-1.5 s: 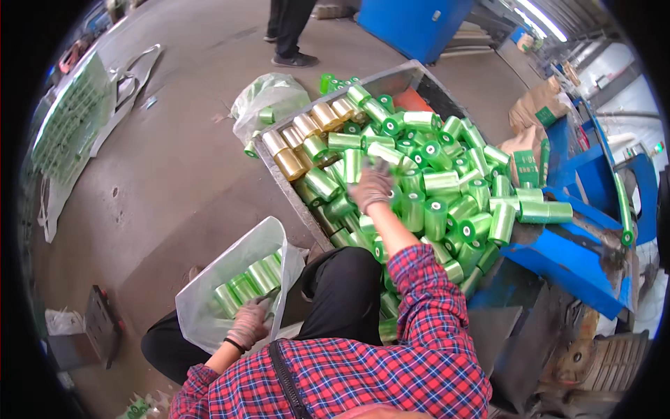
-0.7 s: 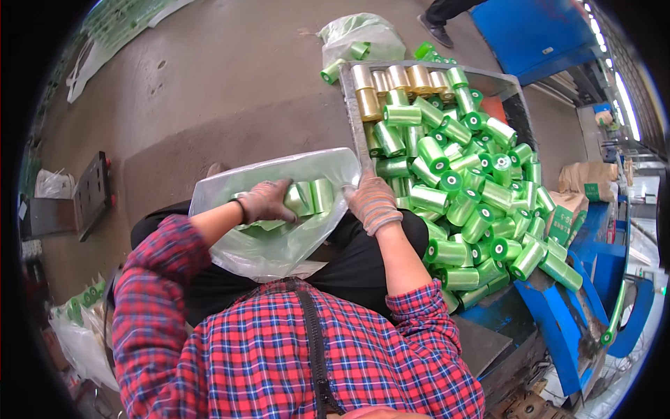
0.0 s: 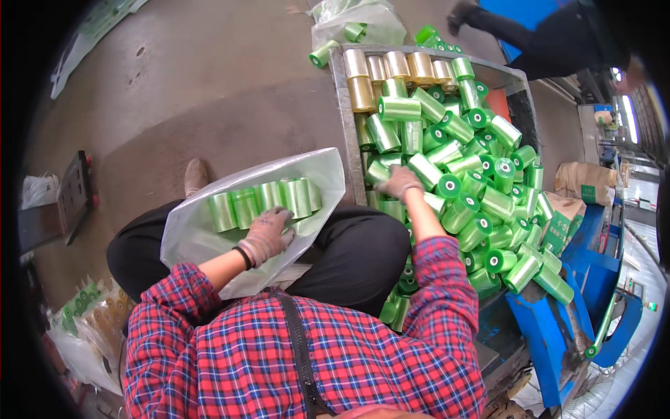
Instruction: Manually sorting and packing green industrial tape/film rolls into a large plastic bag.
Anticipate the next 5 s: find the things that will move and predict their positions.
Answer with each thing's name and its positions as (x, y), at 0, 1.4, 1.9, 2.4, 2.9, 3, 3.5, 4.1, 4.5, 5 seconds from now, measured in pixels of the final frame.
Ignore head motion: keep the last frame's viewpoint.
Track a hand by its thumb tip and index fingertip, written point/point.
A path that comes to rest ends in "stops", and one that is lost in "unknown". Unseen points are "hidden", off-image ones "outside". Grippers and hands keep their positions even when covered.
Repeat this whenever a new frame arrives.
large translucent plastic bag: (254, 218) (238, 225) (251, 226) (250, 215) (258, 210) (264, 213) (246, 216) (254, 228) (250, 228) (248, 217)
green film roll: hidden hidden (442, 184) (448, 230) (306, 191) (321, 191) (314, 196) stops
green film roll: hidden hidden hidden hidden hidden hidden hidden (436, 254) (401, 244) (238, 209)
left hand: (292, 231)/(290, 215) (181, 211)/(186, 203) (212, 188)/(210, 168) (293, 280)/(290, 267) (299, 296)/(299, 289) (304, 295)/(303, 286) (184, 229)/(184, 202) (238, 266)/(232, 226) (203, 253)/(184, 227) (177, 204)/(176, 182)
right hand: (385, 179)/(399, 165) (250, 184)/(254, 167) (422, 191)/(425, 182) (454, 235)/(435, 202) (289, 189)/(322, 178) (304, 191)/(335, 180) (342, 218)/(331, 177) (427, 260)/(440, 238) (417, 243)/(391, 215) (223, 208)/(248, 194)

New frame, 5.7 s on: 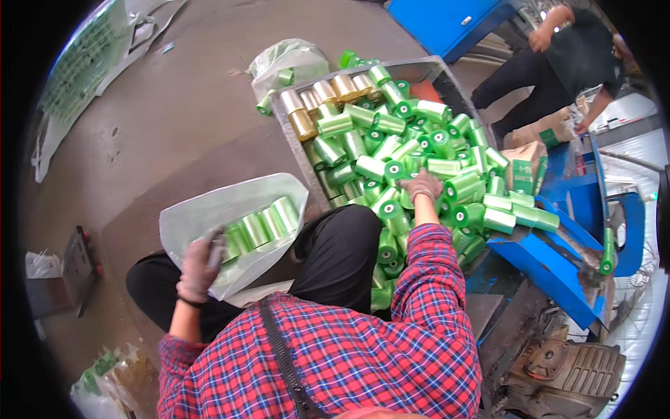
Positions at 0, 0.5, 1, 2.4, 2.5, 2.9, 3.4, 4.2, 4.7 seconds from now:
green film roll: (412, 195) (407, 195) (397, 168) hidden hidden hidden hidden hidden hidden
green film roll: hidden (340, 175) (340, 175) (340, 175) (337, 176) (340, 179) (277, 190) (233, 237) hidden
left hand: (219, 249)/(218, 234) (256, 294)/(247, 279) (262, 288)/(251, 260) (286, 298)/(288, 290) (285, 298)/(287, 292) (286, 293)/(288, 288) (282, 297)/(290, 289) (229, 266)/(227, 228) (274, 241)/(261, 207)
right hand: (402, 182)/(424, 170) (399, 178)/(413, 161) (407, 165)/(408, 159) (344, 174)/(359, 169) (340, 173)/(358, 166) (339, 175)/(357, 175) (288, 169)/(283, 167) (294, 192)/(297, 156) (295, 190)/(296, 165)

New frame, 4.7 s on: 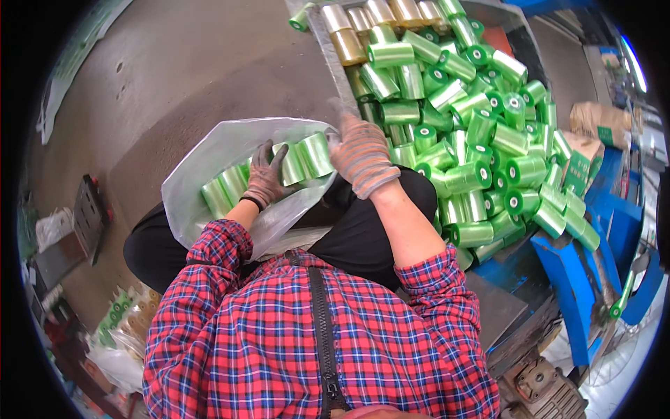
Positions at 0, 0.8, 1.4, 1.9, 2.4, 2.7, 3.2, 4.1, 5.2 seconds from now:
large translucent plastic bag: (251, 183) (254, 187) (240, 198) (244, 199) (244, 199) (244, 199) (244, 199) (239, 165) (238, 188)
green film roll: (379, 82) (376, 87) (256, 180) hidden hidden hidden hidden hidden hidden
green film roll: hidden hidden hidden hidden (456, 138) (291, 177) (287, 159) hidden hidden
green film roll: hidden hidden hidden hidden hidden (433, 166) (481, 201) hidden hidden
left hand: (300, 184)/(287, 143) (303, 239)/(310, 215) (182, 202)/(172, 185) (153, 199)/(142, 182) (421, 176)/(416, 115) (290, 210)/(305, 156) (319, 162)/(293, 157) (272, 216)/(270, 215) (188, 208)/(177, 184)
right hand: (333, 137)/(338, 104) (377, 82)/(376, 93) (233, 189)/(251, 173) (375, 117)/(404, 102) (478, 141)/(485, 123) (417, 185)/(441, 152) (508, 212)/(470, 167) (368, 70)/(403, 39) (352, 130)/(361, 94)

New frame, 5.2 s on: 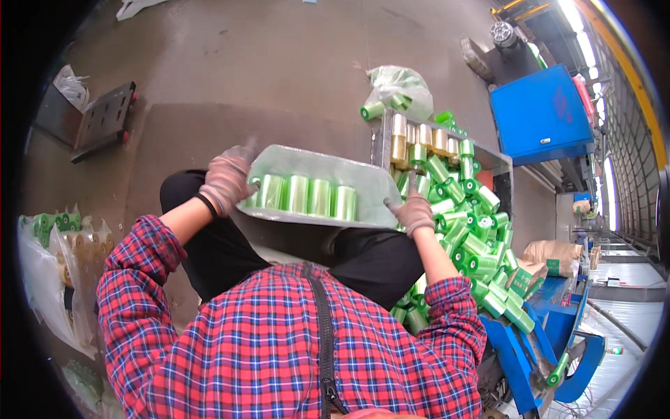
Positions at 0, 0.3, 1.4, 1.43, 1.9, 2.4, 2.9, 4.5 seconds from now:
large translucent plastic bag: (317, 191) (314, 189) (320, 188) (324, 188) (327, 193) (338, 187) (332, 191) (311, 196)
left hand: (257, 180)/(261, 157) (241, 172)/(244, 173) (232, 136)/(230, 145) (241, 138)/(239, 144) (304, 200)/(300, 195) (298, 225)/(296, 233) (311, 216)/(323, 180) (293, 232)/(294, 229)
right hand: (391, 199)/(405, 180) (396, 197)/(393, 191) (417, 191)/(416, 205) (417, 190)/(415, 205) (402, 194)/(407, 206) (398, 186)/(401, 197) (406, 186)/(406, 200) (374, 101)/(367, 106)

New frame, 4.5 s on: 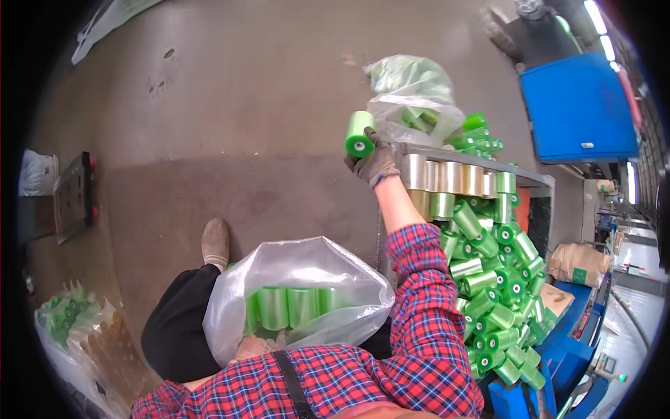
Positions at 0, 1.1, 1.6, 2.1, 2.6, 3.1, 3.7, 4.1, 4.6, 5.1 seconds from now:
large translucent plastic bag: (296, 299) (300, 363) (298, 337) (311, 377) (300, 356) (297, 372) (324, 387) (324, 387) (304, 364) (301, 351)
green film roll: (360, 134) (271, 332) hidden hidden hidden hidden hidden hidden hidden hidden
green film roll: hidden hidden hidden (462, 316) (325, 350) (361, 286) (365, 308) (365, 308) (365, 308) hidden
green film roll: hidden hidden hidden hidden hidden hidden hidden (430, 344) (305, 335) hidden
left hand: (280, 356)/(282, 344) (209, 341)/(196, 310) (211, 320)/(205, 294) (290, 369)/(290, 353) (316, 403)/(302, 380) (333, 400)/(314, 384) (182, 388)/(176, 370) (317, 402)/(320, 371) (289, 410)/(284, 403) (207, 352)/(201, 331)
right hand: (375, 131)/(367, 136) (249, 314)/(298, 285) (328, 320)/(335, 295) (454, 314)/(466, 311) (334, 364)/(344, 329) (343, 286)/(389, 272) (442, 347)/(456, 337) (433, 348)/(445, 339) (309, 341)/(296, 319) (373, 338)/(390, 316)

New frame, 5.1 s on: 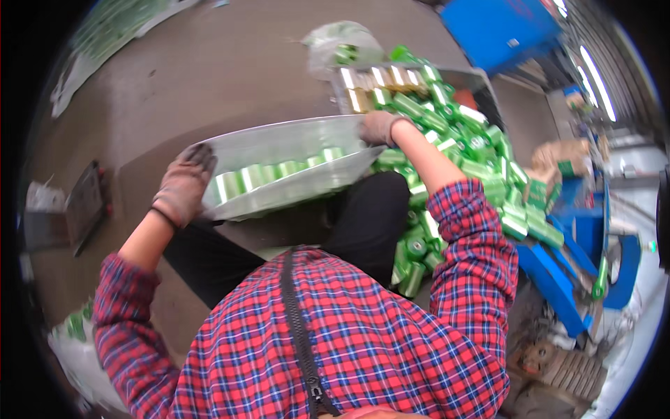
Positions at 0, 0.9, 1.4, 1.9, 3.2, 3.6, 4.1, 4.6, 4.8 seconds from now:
large translucent plastic bag: (285, 168) (303, 162) (303, 162) (280, 179) (289, 165) stops
green film roll: hidden (421, 145) (292, 177) hidden hidden hidden hidden hidden hidden
green film roll: hidden hidden (415, 179) (278, 179) hidden hidden hidden hidden hidden
green film roll: hidden hidden (389, 157) (389, 157) (389, 157) (387, 159) (436, 160) (259, 177) (246, 182)
left hand: (212, 196)/(209, 168) (440, 136)/(431, 110) (306, 169)/(288, 170) (301, 230)/(301, 224) (184, 193)/(185, 145) (149, 217)/(143, 208) (244, 200)/(238, 172) (216, 196)/(199, 173) (232, 186)/(223, 156)
right hand: (339, 152)/(352, 147) (444, 152)/(426, 141) (420, 171)/(417, 172) (267, 172)/(293, 146) (383, 122)/(385, 94) (373, 162)/(402, 149) (464, 157)/(436, 144) (242, 177)/(268, 161) (228, 186)/(253, 171)

